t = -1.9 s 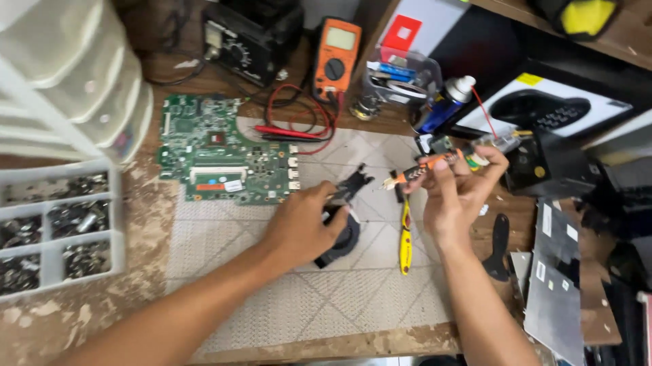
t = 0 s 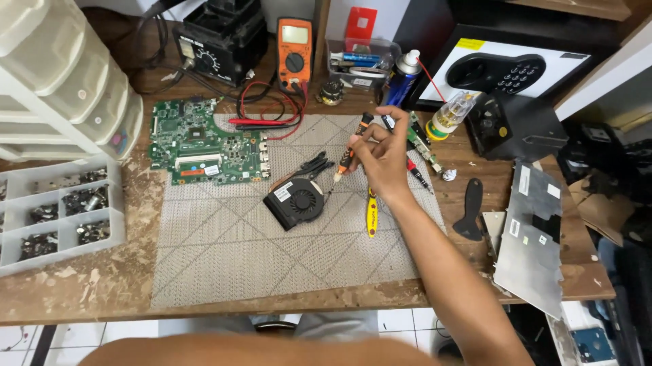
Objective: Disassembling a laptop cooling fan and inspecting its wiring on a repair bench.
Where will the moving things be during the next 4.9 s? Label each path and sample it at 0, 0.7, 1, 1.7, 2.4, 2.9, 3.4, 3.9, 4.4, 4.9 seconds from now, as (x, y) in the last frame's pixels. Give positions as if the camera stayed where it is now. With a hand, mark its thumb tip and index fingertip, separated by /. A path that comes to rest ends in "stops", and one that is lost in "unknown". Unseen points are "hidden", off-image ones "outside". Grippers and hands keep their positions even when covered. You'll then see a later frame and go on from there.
orange and black screwdriver: (354, 146) (358, 144) (357, 146) (353, 149) (353, 147) (354, 144) (354, 146) (351, 142) (359, 138) (366, 137)
right hand: (357, 139)/(380, 111) (362, 134)/(377, 110) (362, 136)/(376, 114) (360, 138)/(374, 115) (356, 141)/(372, 114) (355, 140)/(375, 113) (352, 140)/(371, 118) (344, 145)/(369, 112) (359, 134)/(377, 106) (364, 130)/(382, 103)

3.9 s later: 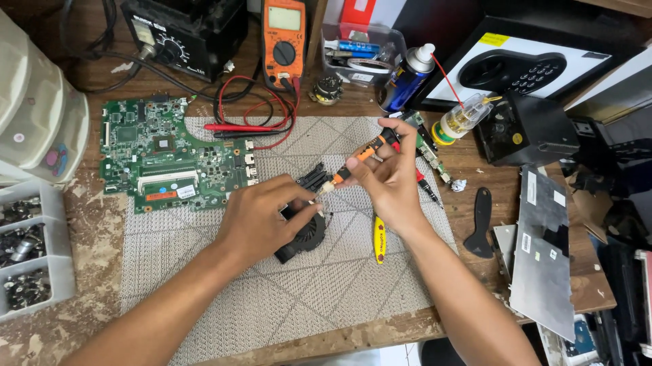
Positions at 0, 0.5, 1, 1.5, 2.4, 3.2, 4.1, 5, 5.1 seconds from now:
orange and black screwdriver: (360, 159) (368, 153) (378, 153) (376, 154) (366, 165) (357, 171) (346, 186) stops
left hand: (312, 209)/(314, 201) (296, 215)/(301, 176) (298, 220)/(302, 165) (314, 199)/(301, 178) (303, 194)/(287, 180) stops
right hand: (353, 163)/(382, 123) (369, 149)/(391, 115) (377, 146)/(397, 112) (383, 146)/(405, 106) (342, 183)/(400, 132) (336, 186)/(387, 139) (330, 199)/(370, 163) (332, 202)/(376, 177) (331, 205)/(377, 179)

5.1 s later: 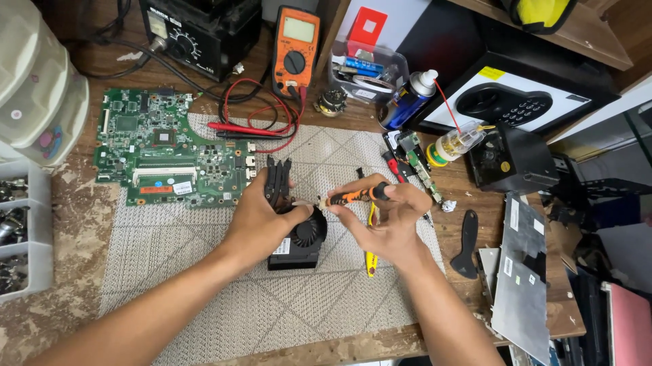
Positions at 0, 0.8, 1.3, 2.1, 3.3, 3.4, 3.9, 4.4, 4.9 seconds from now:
orange and black screwdriver: (354, 196) (351, 196) (349, 210) (346, 214) (340, 212) (339, 213) (348, 209) (369, 191) (369, 193)
right hand: (333, 215)/(383, 193) (335, 212)/(379, 194) (334, 224)/(380, 205) (326, 225)/(358, 203) (319, 223)/(360, 207) (319, 222)/(358, 207) (324, 216)/(380, 198) (337, 207)/(408, 193) (339, 201)/(416, 185)

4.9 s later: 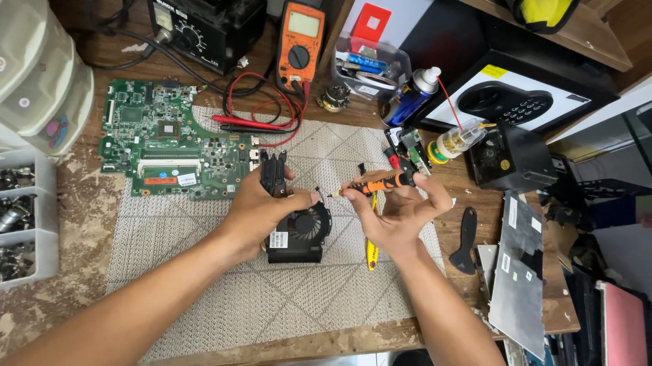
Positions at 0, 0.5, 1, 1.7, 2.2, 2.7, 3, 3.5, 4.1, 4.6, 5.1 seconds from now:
orange and black screwdriver: (375, 185) (376, 186) (381, 191) (359, 195) (348, 198) (347, 199) (349, 194) (347, 193) (340, 198) (342, 192) (342, 200)
left hand: (319, 202)/(299, 183) (317, 206)/(301, 179) (312, 204)/(299, 179) (308, 201)/(293, 179) (313, 202)/(292, 182) (315, 202)/(292, 182) (316, 202)/(292, 181) (310, 201)/(292, 179) (308, 203)/(288, 185) (302, 203)/(285, 186) (307, 209)/(288, 189)
right hand: (345, 193)/(422, 178) (348, 193)/(427, 177) (351, 200)/(428, 182) (335, 205)/(397, 184) (333, 210)/(375, 191) (331, 209)/(379, 190) (330, 207)/(384, 187) (330, 208)/(375, 185) (323, 211)/(361, 186) stops

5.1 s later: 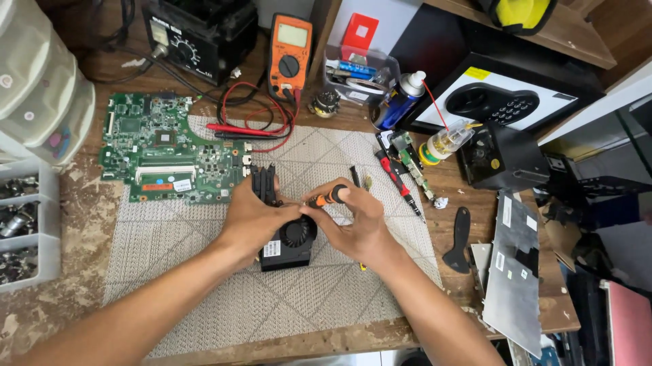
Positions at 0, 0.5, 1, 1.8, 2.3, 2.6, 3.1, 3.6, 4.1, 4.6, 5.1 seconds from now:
orange and black screwdriver: (326, 198) (337, 198) (355, 176) (350, 185) (362, 173) (362, 171) (358, 171) (365, 168) (362, 169) (360, 179) (347, 187)
black laptop cooling fan with heatsink: (286, 233) (288, 228) (288, 220) (289, 218) (295, 209) (297, 209) (300, 214) (294, 190) (294, 190) (290, 185) (292, 193)
left hand: (296, 209)/(278, 191) (299, 207)/(286, 189) (300, 200)/(285, 184) (298, 191)/(280, 176) (275, 181)/(269, 173) (274, 183)/(267, 173) (287, 191)/(275, 174) (299, 190)/(288, 168) (307, 217)/(286, 158) (306, 212)/(289, 155) (300, 219)/(284, 164)
right hand: (310, 209)/(342, 182) (311, 207)/(345, 176) (327, 190)/(387, 166) (325, 203)/(388, 164) (333, 189)/(408, 140) (332, 188)/(405, 140) (331, 189)/(399, 141) (335, 183)/(406, 138) (332, 186)/(404, 140) (332, 194)/(407, 147) (322, 203)/(384, 159)

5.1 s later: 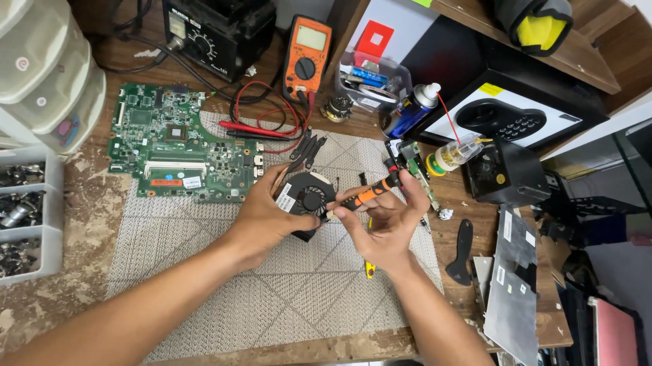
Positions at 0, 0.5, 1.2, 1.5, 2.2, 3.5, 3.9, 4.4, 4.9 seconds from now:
orange and black screwdriver: (365, 196) (359, 198) (338, 216) (343, 215) (348, 208) (381, 190) (382, 189) (380, 187) (371, 191)
black laptop cooling fan with heatsink: (305, 198) (301, 198) (302, 198) (303, 199) (304, 198) (303, 195) (315, 216) (316, 223) (312, 224)
left hand: (312, 226)/(297, 168) (311, 227)/(293, 170) (306, 225)/(287, 168) (303, 225)/(285, 172) (304, 223)/(285, 171) (314, 218)/(299, 169) (317, 193)/(321, 194) (317, 201)/(325, 206) (316, 201)/(322, 206)
right hand: (337, 211)/(405, 171) (333, 214)/(393, 173) (326, 230)/(347, 203) (327, 230)/(356, 202) (336, 227)/(369, 202) (361, 201)/(428, 180) (361, 199)/(433, 178) (356, 196)/(425, 174) (348, 199)/(410, 178)

